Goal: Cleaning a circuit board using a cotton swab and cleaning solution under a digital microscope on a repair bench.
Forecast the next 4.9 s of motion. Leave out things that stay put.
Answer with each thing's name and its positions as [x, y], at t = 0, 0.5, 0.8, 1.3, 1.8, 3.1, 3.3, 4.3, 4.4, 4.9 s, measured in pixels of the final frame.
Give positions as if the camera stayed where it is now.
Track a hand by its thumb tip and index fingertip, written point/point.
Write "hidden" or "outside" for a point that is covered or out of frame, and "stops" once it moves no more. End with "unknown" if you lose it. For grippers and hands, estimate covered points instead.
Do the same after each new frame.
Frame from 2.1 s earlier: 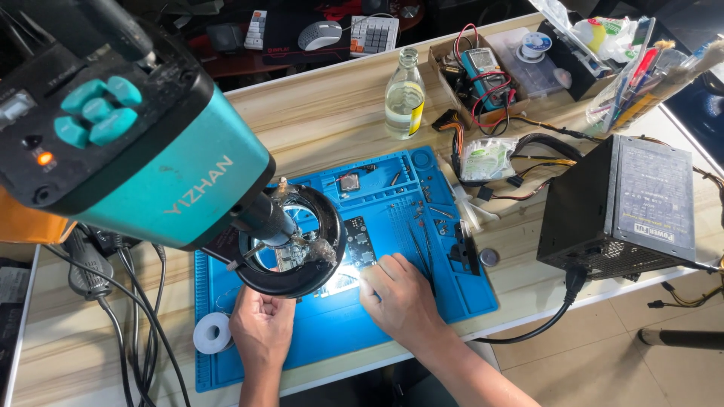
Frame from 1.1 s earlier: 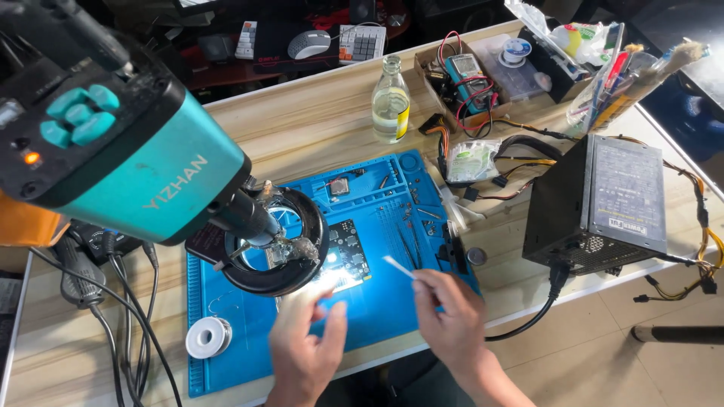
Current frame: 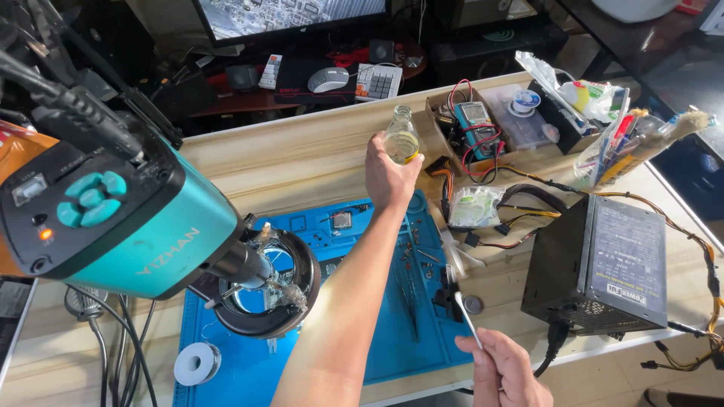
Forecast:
white cotton swab: [468, 321] [507, 240] [486, 232] [472, 236] [467, 234] [490, 360] [436, 358] [340, 319] stops
glass bottle with yellow label: [402, 138] [428, 185] [442, 210] [435, 217] [434, 216] [383, 156] stops
left hand: [419, 157]/[384, 135] [430, 203]/[414, 160] [427, 219]/[425, 173] [419, 226]/[430, 186] [415, 225]/[427, 186] [415, 207]/[379, 168] [358, 282]/[321, 233] [272, 313]/[253, 286] [272, 313]/[255, 288] [274, 314]/[261, 291]
right hand: [480, 350]/[483, 329] [545, 258]/[534, 250] [529, 242]/[520, 235] [497, 244]/[505, 228] [486, 243]/[496, 233] [500, 370]/[492, 363] [454, 363]/[445, 364] [355, 316]/[346, 325] stops

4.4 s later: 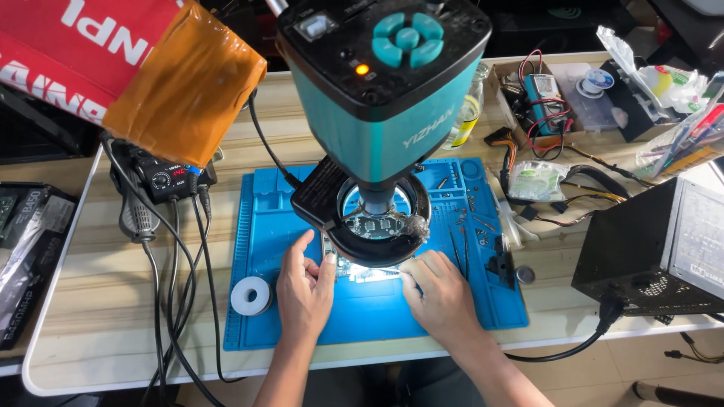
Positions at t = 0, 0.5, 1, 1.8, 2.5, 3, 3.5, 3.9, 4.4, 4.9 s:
left hand: [329, 258]/[310, 232] [330, 259]/[315, 237] [330, 260]/[317, 239] [330, 261]/[317, 239] [329, 251]/[307, 216] [330, 252]/[315, 226] [330, 258]/[317, 251] [329, 257]/[319, 248] [328, 259]/[319, 255] [326, 260]/[314, 266]
right hand: [414, 270]/[405, 280] [413, 269]/[403, 275] [420, 270]/[412, 277] [419, 268]/[419, 283] [416, 272]/[419, 283] [419, 269]/[415, 276] stops

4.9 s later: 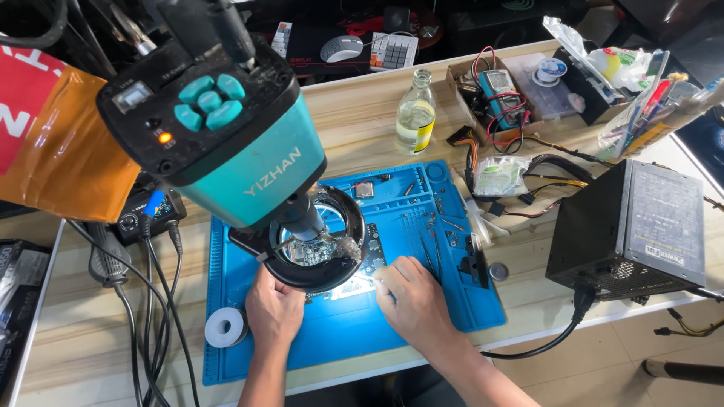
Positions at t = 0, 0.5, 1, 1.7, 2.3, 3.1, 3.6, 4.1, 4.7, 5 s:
left hand: [301, 280]/[290, 287] [299, 279]/[291, 261] [297, 279]/[292, 278] [301, 279]/[291, 287] [302, 279]/[294, 280] [298, 280]/[294, 277] [301, 281]/[292, 285] [304, 276]/[296, 271] [303, 273]/[286, 244] [303, 271]/[290, 249]
right hand: [391, 278]/[382, 290] [390, 279]/[381, 291] [384, 284]/[377, 296] [384, 284]/[377, 297] [390, 284]/[385, 300] [390, 289]/[386, 304] [392, 286]/[386, 302] [395, 285]/[382, 297] stops

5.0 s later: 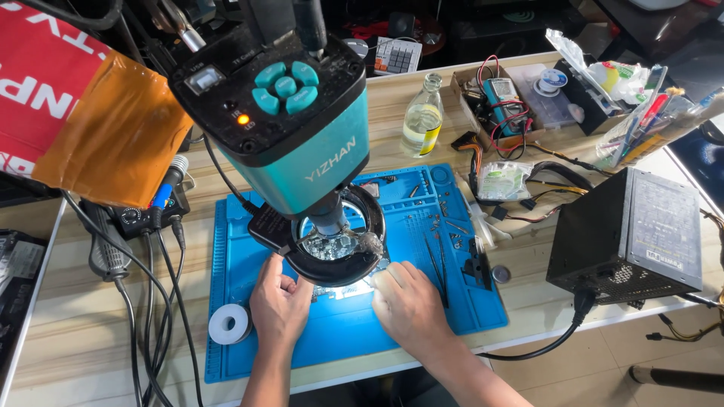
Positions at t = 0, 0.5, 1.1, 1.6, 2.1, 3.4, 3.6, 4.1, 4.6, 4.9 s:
left hand: [310, 268]/[297, 246] [310, 270]/[296, 247] [309, 271]/[296, 252] [310, 271]/[299, 261] [311, 272]/[298, 261] [310, 275]/[295, 275] [311, 274]/[294, 279] [311, 274]/[296, 255] [309, 274]/[296, 263] [309, 275]/[293, 252]

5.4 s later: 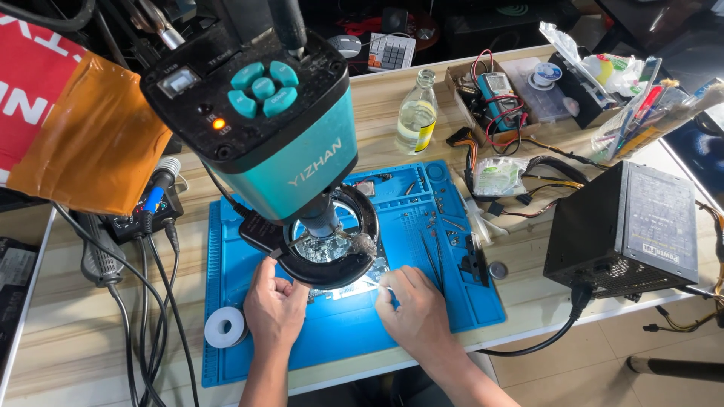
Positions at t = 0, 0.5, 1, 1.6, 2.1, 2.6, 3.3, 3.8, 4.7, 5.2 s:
white cotton swab: [377, 285] [378, 283] [383, 284] [397, 285] [383, 294] [392, 296] [390, 294] [400, 291] [383, 293] [390, 289]
left hand: [305, 275]/[292, 259] [305, 275]/[294, 265] [305, 269]/[284, 240] [303, 280]/[279, 241] stops
right hand: [392, 288]/[385, 294] [392, 287]/[384, 291] [388, 283]/[384, 293] [391, 280]/[398, 302] [377, 287]/[380, 299] [387, 285]/[392, 305] [390, 285]/[402, 309] [401, 287]/[406, 301] [377, 290]/[380, 296] [391, 287]/[400, 303]

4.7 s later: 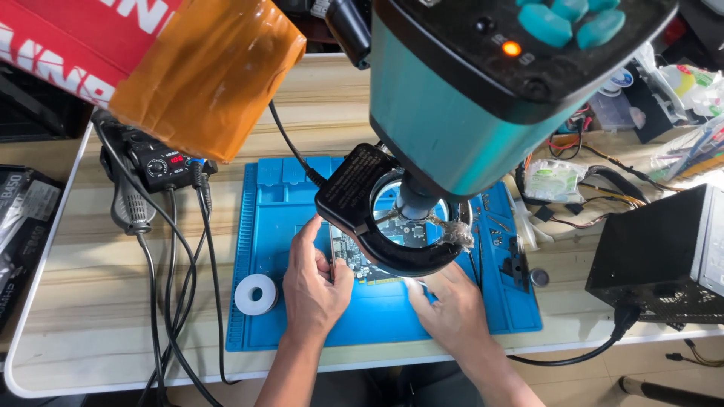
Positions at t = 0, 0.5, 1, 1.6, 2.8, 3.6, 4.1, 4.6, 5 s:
white cotton swab: [420, 283] [428, 279] [435, 277] [442, 275] [426, 280] [412, 277] [438, 278] [424, 280] [414, 281]
right hand: [414, 278]/[416, 285] [428, 277]/[437, 295] [435, 275]/[437, 287] [437, 272]/[433, 279] [424, 275]/[415, 272] [427, 279]/[423, 290] [440, 278]/[436, 284] [427, 282]/[422, 283] [428, 285]/[426, 293]

